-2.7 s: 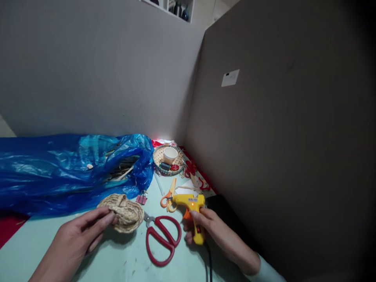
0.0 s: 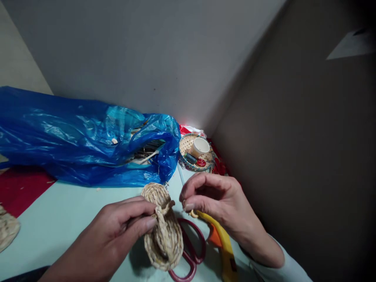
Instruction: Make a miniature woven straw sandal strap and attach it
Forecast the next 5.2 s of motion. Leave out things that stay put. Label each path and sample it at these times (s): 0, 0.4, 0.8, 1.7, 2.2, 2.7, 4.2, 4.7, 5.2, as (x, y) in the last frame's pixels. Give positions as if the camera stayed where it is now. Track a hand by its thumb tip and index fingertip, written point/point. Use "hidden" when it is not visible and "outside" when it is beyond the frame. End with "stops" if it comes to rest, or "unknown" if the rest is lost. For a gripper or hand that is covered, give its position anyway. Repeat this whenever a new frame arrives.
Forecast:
miniature woven straw sandal: (162, 227) (159, 224) (158, 230) (154, 225) (153, 224) (153, 219) hidden (147, 192) (147, 192)
white pearl bead: (183, 204) (171, 213) hidden hidden hidden (156, 213) hidden (140, 185) (141, 186)
left hand: (155, 215)/(161, 221) (156, 217)/(158, 235) (156, 224)/(159, 239) (153, 227)/(148, 254) (151, 227)/(152, 247) (149, 213)/(155, 220) unknown
right hand: (179, 205)/(186, 204) (175, 215)/(170, 217) (169, 221)/(165, 224) (167, 226)/(159, 222) (166, 225)/(154, 222) (182, 199)/(170, 202) (216, 145)/(218, 142) (192, 148)/(193, 143) (188, 145)/(188, 142)

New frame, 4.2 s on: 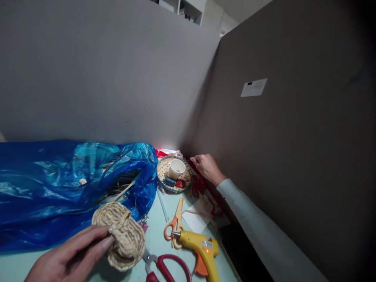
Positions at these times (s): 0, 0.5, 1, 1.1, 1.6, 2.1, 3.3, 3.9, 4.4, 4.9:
miniature woven straw sandal: hidden (120, 235) (120, 235) (120, 236) (120, 236) (123, 243) (116, 243) (115, 243) (112, 237) (112, 237)
white pearl bead: hidden (112, 229) (113, 230) (113, 230) (113, 230) (117, 236) (121, 242) stops
white pearl bead: hidden hidden hidden hidden (177, 157) (129, 239) (118, 245) (117, 244) (119, 250) (126, 251)
right hand: (191, 164)/(193, 160) (171, 171)/(171, 166) (167, 169)/(167, 165) (168, 171)/(167, 167) (175, 161)/(175, 162) (132, 236)/(129, 240) (123, 257)/(119, 257) (126, 254)/(118, 257) (133, 250)/(134, 257) (134, 253)/(134, 263)

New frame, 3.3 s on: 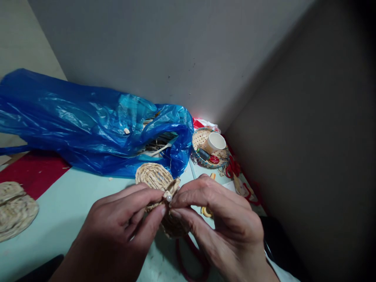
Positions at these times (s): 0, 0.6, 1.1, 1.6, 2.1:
right hand: (174, 213)/(173, 213) (177, 211)/(174, 213) (184, 210)/(190, 219) (185, 213)/(191, 226) (182, 211)/(187, 223)

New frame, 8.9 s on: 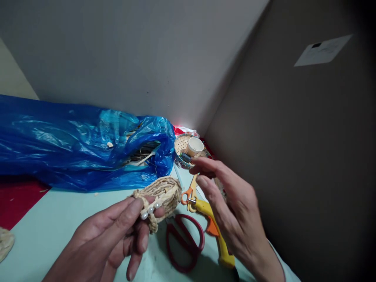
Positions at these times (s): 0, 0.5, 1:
miniature woven straw sandal: hidden (175, 213) outside
right hand: (196, 179)/(190, 167) (193, 188)/(178, 189) (158, 230)/(149, 248)

